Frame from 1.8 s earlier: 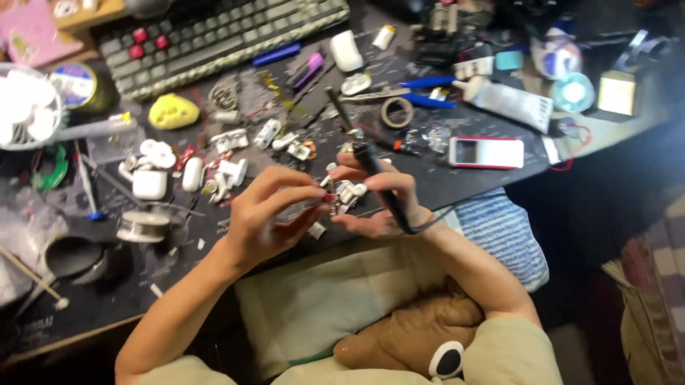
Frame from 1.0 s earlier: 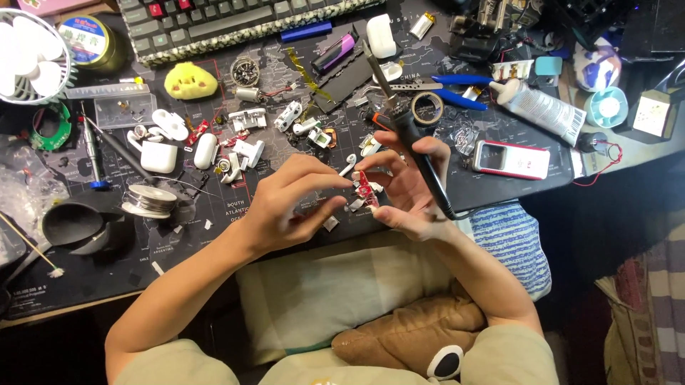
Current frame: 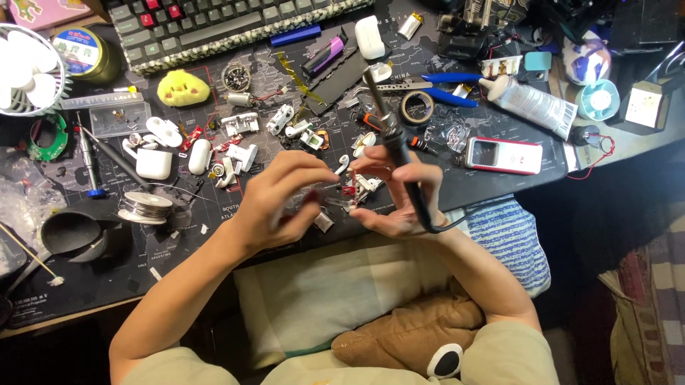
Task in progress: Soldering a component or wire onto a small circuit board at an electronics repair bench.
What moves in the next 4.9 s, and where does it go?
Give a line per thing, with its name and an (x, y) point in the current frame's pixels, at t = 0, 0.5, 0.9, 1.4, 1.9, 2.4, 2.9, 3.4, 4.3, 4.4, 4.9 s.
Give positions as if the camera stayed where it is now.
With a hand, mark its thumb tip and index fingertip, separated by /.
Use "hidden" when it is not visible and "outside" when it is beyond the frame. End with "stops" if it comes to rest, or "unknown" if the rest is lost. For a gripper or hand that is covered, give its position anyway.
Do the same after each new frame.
black soldering iron: (398, 150) (380, 168) (382, 164) (388, 161) (388, 160) (394, 165) (410, 176) (402, 161) (367, 164) (369, 164) (405, 170)
small red circuit board: (352, 189) (346, 196) (347, 196) (352, 195) (351, 194) (338, 173) (330, 165) (333, 171) (352, 178) stops
left hand: (327, 190)/(336, 184) (341, 195)/(339, 195) (342, 202)/(344, 193) (345, 196)/(351, 189) (346, 196)/(349, 192) (340, 188)/(340, 179) (334, 174)/(330, 167) (329, 167)/(327, 162) (345, 174)/(351, 168) stops
right hand: (351, 217)/(402, 168) (342, 216)/(375, 193) (343, 216)/(379, 189) (350, 213)/(388, 185) (349, 213)/(383, 180) (383, 202)/(383, 181) (405, 192)/(405, 187) (404, 176)/(407, 168) (359, 196)/(365, 181) (361, 195)/(365, 180) (400, 189)/(398, 186)

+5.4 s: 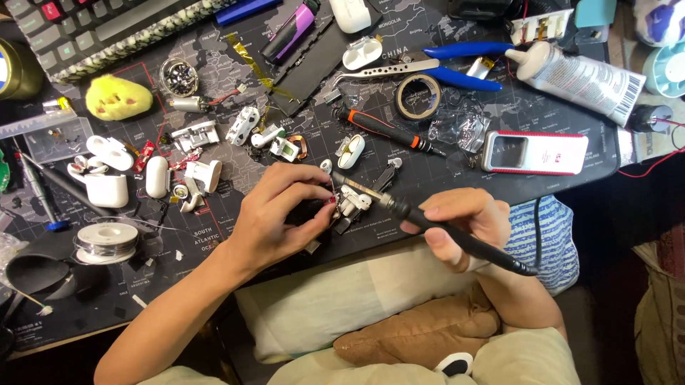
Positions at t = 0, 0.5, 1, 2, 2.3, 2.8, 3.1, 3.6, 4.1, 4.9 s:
black soldering iron: (420, 218) (431, 236) (415, 237) stops
right hand: (431, 225)/(430, 214) (442, 242)/(445, 239) (429, 244)/(430, 241) (424, 243)/(426, 240) (424, 243)/(425, 241) (424, 241)/(426, 240) (422, 240)/(424, 241) (418, 240)/(422, 240) stops

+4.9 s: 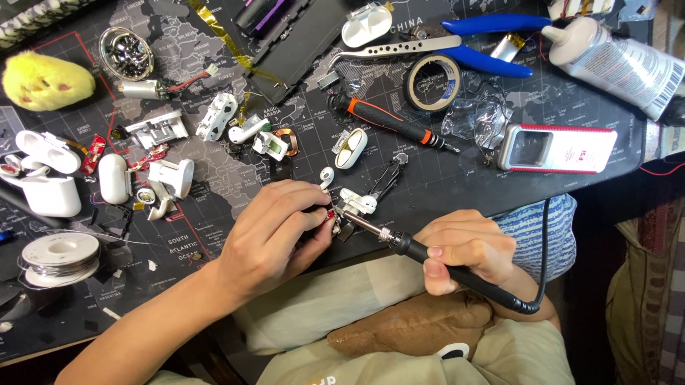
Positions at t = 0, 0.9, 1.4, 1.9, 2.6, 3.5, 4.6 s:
black soldering iron: (417, 251) (428, 253) (429, 257) (426, 261) stops
small red circuit board: (331, 214) (335, 219) (336, 225) stops
left hand: (331, 211)/(325, 216) (335, 220)/(329, 222) (335, 222)/(324, 230) stops
right hand: (424, 257)/(429, 256) (437, 260)/(441, 257) (438, 262)/(442, 261) (436, 267)/(440, 266) (434, 264)/(440, 268) (439, 266)/(446, 269) (438, 268)/(446, 270)

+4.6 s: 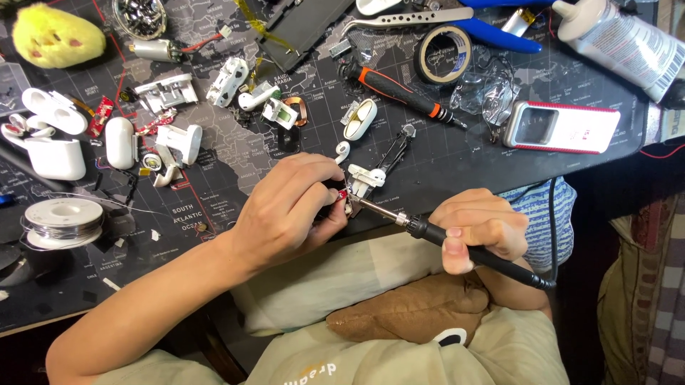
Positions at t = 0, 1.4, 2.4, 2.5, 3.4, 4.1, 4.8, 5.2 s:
black soldering iron: (435, 233) (432, 241) (441, 211) (428, 200) (432, 198) (438, 197) outside outside
small red circuit board: (344, 195) (346, 195) (345, 205) (349, 215) (366, 234) (347, 209) (331, 198) (300, 171)
left hand: (340, 188)/(329, 200) (341, 191)/(332, 199) (342, 203)/(333, 206) (349, 216)/(338, 215) (353, 242)/(357, 234) (341, 217)/(341, 221) (321, 211)/(319, 208) (293, 185)/(293, 177)
right hand: (443, 238)/(450, 240) (440, 242)/(447, 248) (439, 278)/(432, 242) (408, 256)/(411, 235) (357, 256)/(422, 229) (370, 237)/(429, 227) outside outside

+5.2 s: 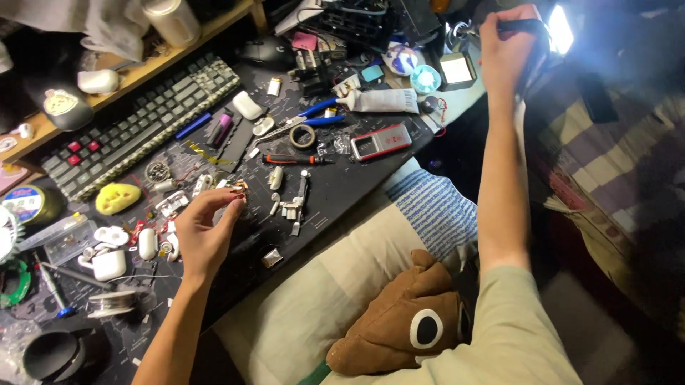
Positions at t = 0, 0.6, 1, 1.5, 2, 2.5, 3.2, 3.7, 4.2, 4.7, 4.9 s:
small red circuit board: (240, 192) (77, 244) outside outside (111, 253) (52, 248) (65, 231) (92, 224) (135, 198) (179, 241) (191, 237)
small black and metal vise: (306, 64) (306, 64) (306, 64) (306, 64) (306, 64) (306, 64) (306, 64) (311, 60) (270, 80) (211, 224) (217, 223)
left hand: (239, 201)/(238, 198) (86, 243)/(80, 243) outside outside (116, 259)/(115, 261) (57, 257)/(56, 258) (63, 239)/(59, 243) (88, 231)/(88, 230) (146, 215)/(146, 213) (174, 249)/(175, 247) (191, 245)/(191, 248)
right hand: (491, 16)/(492, 23) (452, 56)/(455, 52) (249, 172)/(243, 157) (274, 269)/(260, 256) (211, 210)/(207, 209) (169, 142)/(178, 139) (109, 141)/(119, 138) (298, 75)/(291, 33) (271, 94)/(260, 64) (206, 239)/(182, 218) (213, 236)/(184, 215)

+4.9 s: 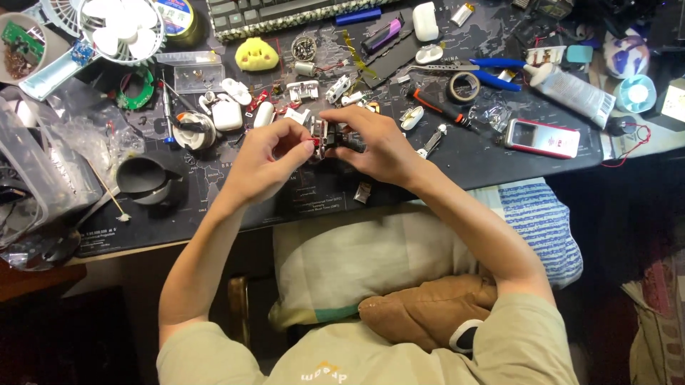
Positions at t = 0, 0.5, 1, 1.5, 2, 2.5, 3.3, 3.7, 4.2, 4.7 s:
small red circuit board: (316, 139) (312, 132) (318, 128) stops
left hand: (313, 146)/(310, 148) (305, 133)/(303, 134) (301, 124)/(305, 119) (305, 128)/(310, 121) (309, 127)/(310, 122) (309, 130)/(311, 125) (308, 122)/(305, 118) (308, 125)/(310, 120) (309, 126)/(314, 121) (310, 126)/(315, 120)
right hand: (330, 148)/(321, 113) (338, 147)/(327, 111) (339, 135)/(332, 110) (343, 130)/(338, 111) (342, 147)/(344, 127) (342, 137)/(338, 123) (347, 133)/(353, 138) (346, 134)/(346, 125) (342, 136)/(350, 131) (339, 148)/(349, 128)

